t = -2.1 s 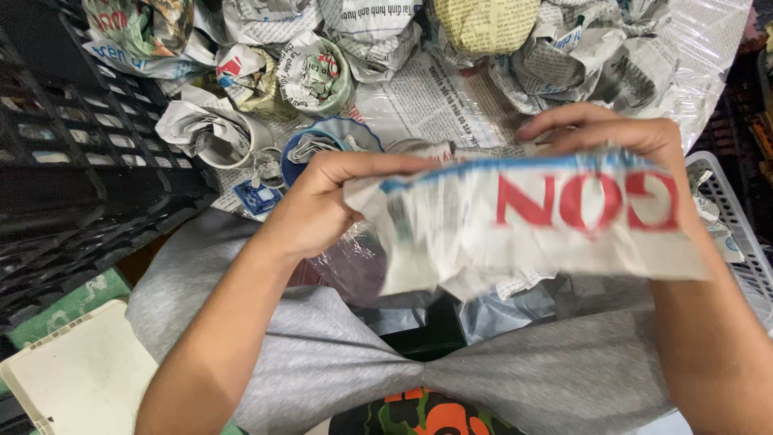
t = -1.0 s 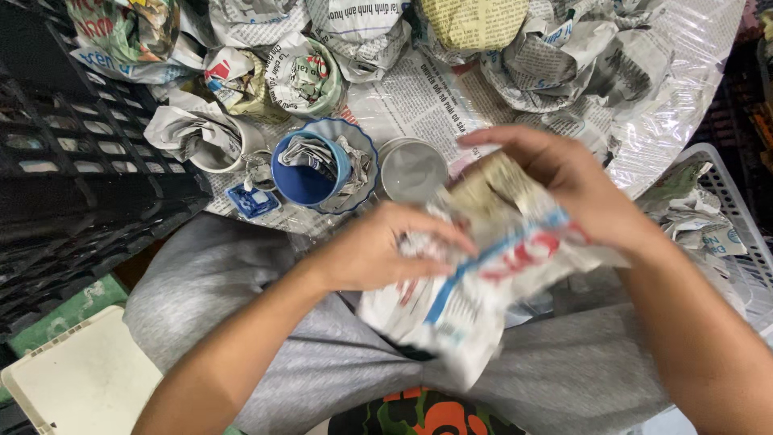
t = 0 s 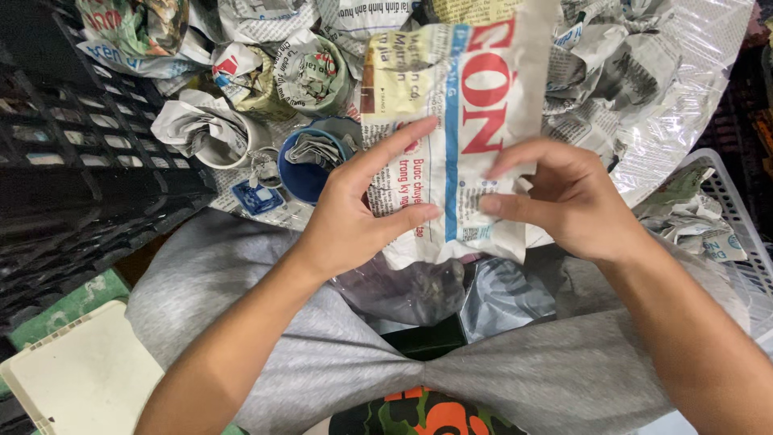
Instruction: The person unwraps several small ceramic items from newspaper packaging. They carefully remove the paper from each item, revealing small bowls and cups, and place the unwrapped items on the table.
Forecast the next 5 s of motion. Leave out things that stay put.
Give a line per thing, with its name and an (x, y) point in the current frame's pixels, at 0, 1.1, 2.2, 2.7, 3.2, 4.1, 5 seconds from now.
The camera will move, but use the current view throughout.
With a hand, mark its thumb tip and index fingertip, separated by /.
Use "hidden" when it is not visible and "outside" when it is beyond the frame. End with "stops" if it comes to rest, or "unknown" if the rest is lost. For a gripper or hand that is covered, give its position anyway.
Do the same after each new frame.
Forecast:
newspaper piece with red GON lettering: (453, 139) (476, 187) (461, 175) (468, 164) (469, 219) (423, 201) (416, 182)
left hand: (437, 215)/(429, 122) (428, 202)/(402, 197) (430, 202)/(447, 176) (411, 185)/(392, 117) (392, 202)/(424, 211) (412, 179)/(434, 189) (395, 181)/(409, 157)
right hand: (490, 208)/(483, 166) (513, 170)/(512, 152) (480, 192)/(493, 109) (491, 176)/(491, 152) (506, 217)/(485, 221) (438, 241)/(426, 208) (433, 209)/(416, 187)

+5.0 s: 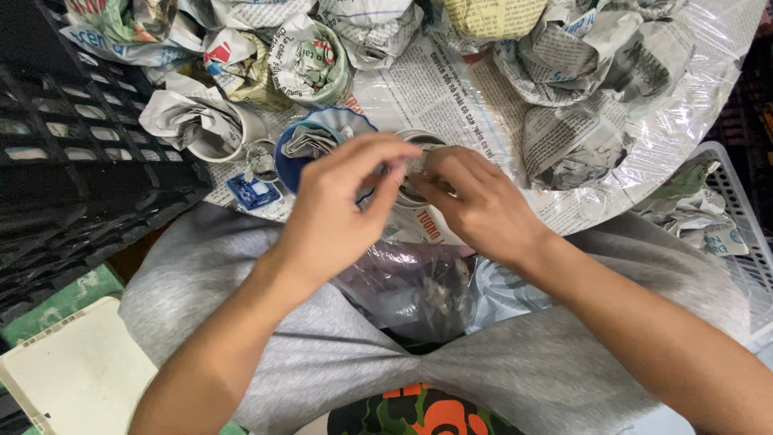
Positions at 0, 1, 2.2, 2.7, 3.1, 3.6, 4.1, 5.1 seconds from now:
newspaper piece with red GON lettering: (417, 175) (417, 154) (425, 165) (430, 164) hidden hidden hidden hidden
newspaper piece with red SAI lettering and green patch: (562, 48) (562, 48) (568, 45) (578, 44) (578, 45) (586, 50) (503, 95) (445, 137)
left hand: (395, 175)/(410, 150) (415, 215)/(448, 146) (416, 192)/(430, 186) (417, 197)/(425, 183) (468, 202)/(457, 128) (465, 206)/(458, 126) (459, 153)/(438, 91) (407, 137)/(424, 83)
right hand: (435, 204)/(416, 181) (435, 222)/(430, 192) (561, 78)/(585, 48) (572, 74)/(599, 47) (573, 73)/(601, 50) (571, 98)/(601, 80) (500, 163)/(513, 149) (452, 199)/(481, 209)

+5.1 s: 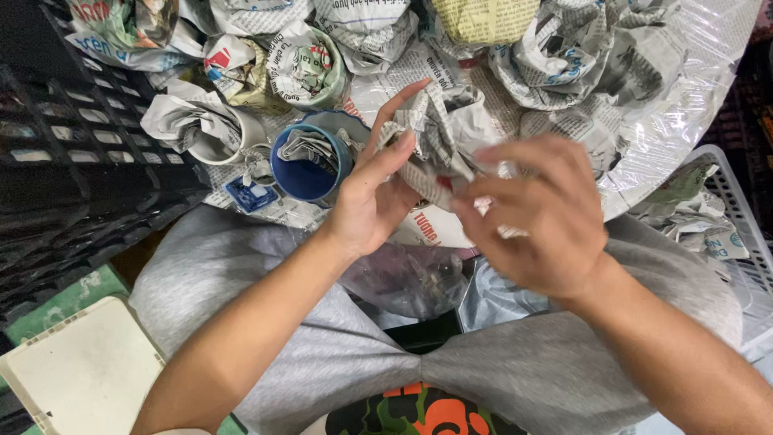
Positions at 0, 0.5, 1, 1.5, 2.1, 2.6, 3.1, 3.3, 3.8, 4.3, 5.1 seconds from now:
newspaper piece with red SAI lettering and green patch: (441, 139) (439, 142) (438, 162) (433, 160) (444, 186) (460, 230) (453, 257) (457, 244) (471, 188) (471, 163) (448, 237)
small tan cup with white interior: hidden (410, 166) (418, 172) (425, 178) hidden hidden hidden hidden (447, 193) (442, 192) (430, 170)
left hand: (404, 139)/(421, 86) (355, 114)/(420, 87) (395, 131)/(419, 98) (367, 109)/(416, 77) (395, 119)/(460, 117) (449, 163)/(492, 181) (441, 211)/(465, 231) (436, 192)/(475, 198) (413, 151)/(470, 169) (401, 170)/(437, 172) (373, 144)/(414, 145)
right hand: (448, 200)/(476, 210) (415, 280)/(412, 257) (454, 196)/(475, 154) (455, 253)/(470, 236) (482, 213)/(493, 183) (504, 189)/(505, 178) (445, 158)/(457, 154) (487, 112)/(497, 77) (556, 112)/(540, 117) (573, 89)/(586, 56) (555, 288)/(531, 271)

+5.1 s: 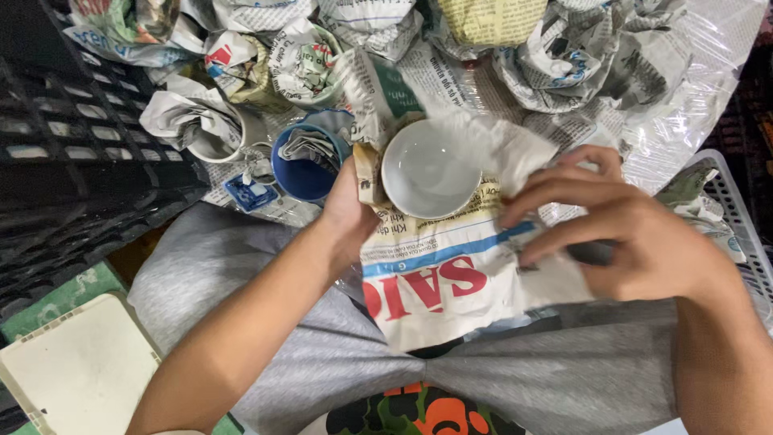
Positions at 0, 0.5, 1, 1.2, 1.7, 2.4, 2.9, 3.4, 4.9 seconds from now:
newspaper piece with red SAI lettering and green patch: (447, 236) (474, 261) (411, 148) (301, 106) (322, 96) (513, 138) (498, 136) (495, 148) (477, 136)
small tan cup with white interior: (430, 169) (472, 202) (558, 129) (545, 129) (491, 163) hidden hidden hidden hidden
left hand: (373, 143)/(414, 144) (407, 137)/(474, 170) (405, 156)/(412, 143) (310, 92)/(305, 73) (360, 148)/(319, 80) (455, 243)/(474, 144) (442, 174)/(451, 126) (426, 160)/(425, 111) (457, 206)/(469, 135)
right hand: (554, 287)/(530, 269) (485, 287)/(495, 146) (510, 194)/(573, 75) (501, 178)/(555, 72) (468, 204)/(488, 120) (517, 170)/(526, 128) (534, 186)/(534, 102) (521, 155)/(527, 120) (526, 153)/(554, 73)

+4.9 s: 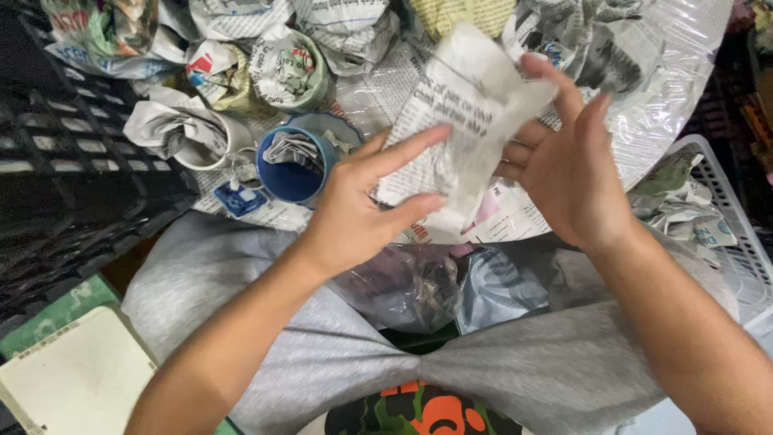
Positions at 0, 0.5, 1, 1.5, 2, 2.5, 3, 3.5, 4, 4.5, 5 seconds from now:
newspaper piece with red SAI lettering and green patch: (459, 133) (467, 133) (461, 151) (475, 197) (451, 223) (446, 180) (493, 149) (475, 155) (477, 148) (463, 130) (424, 93)
small tan cup with white interior: hidden hidden hidden (477, 146) (477, 146) (477, 146) (477, 146) (477, 161) (479, 151) (464, 132) (424, 95)
left hand: (443, 204)/(451, 133) (429, 158)/(434, 113) (411, 166)/(426, 133) (398, 186)/(440, 190) (446, 238)/(464, 226) (431, 193)/(444, 189) (427, 169)/(445, 153) (440, 175)/(449, 159) (439, 206)/(446, 146) (400, 196)/(436, 133) (404, 203)/(434, 139)
right hand: (509, 148)/(534, 67) (509, 136)/(521, 77) (509, 158)/(501, 108) (524, 171)/(500, 179) (479, 197)/(467, 168) (446, 251)/(424, 222) (513, 165)/(516, 141) (484, 152)/(483, 137) (478, 144)/(492, 114) (472, 121)/(494, 112) (436, 108)/(444, 90)

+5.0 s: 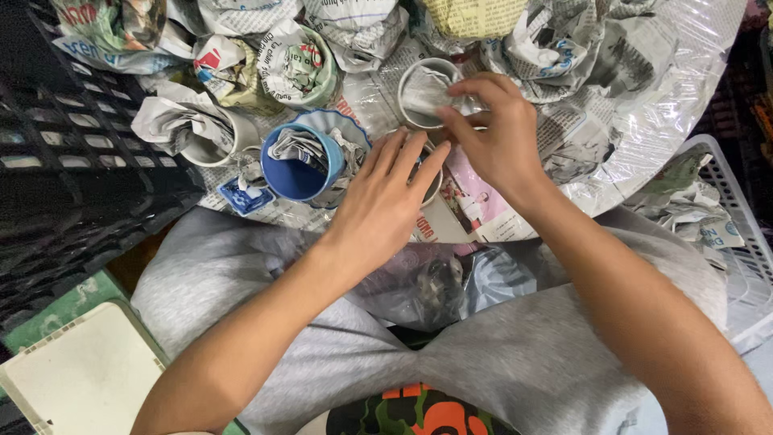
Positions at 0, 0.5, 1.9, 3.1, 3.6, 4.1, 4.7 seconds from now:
newspaper piece with red SAI lettering and green patch: (431, 93) (403, 82) (403, 82) hidden hidden hidden hidden
small tan cup with white interior: (431, 94) (403, 83) (403, 83) hidden hidden hidden hidden
item wrapped in yellow newspaper: (473, 16) (473, 16) (384, 103) (432, 209) (426, 208) (432, 172) (447, 179)
left hand: (409, 204)/(441, 139) (480, 399)/(484, 318) (396, 266)/(395, 265) (394, 163)/(420, 122) (388, 146)/(411, 116) (387, 139)/(415, 119) (406, 218)/(421, 116)
right hand: (443, 108)/(451, 90) (433, 91)/(436, 67) (416, 123)/(423, 123) (478, 215)/(478, 183) (467, 288)/(463, 277) (451, 305)/(445, 285) (481, 239)/(498, 194)

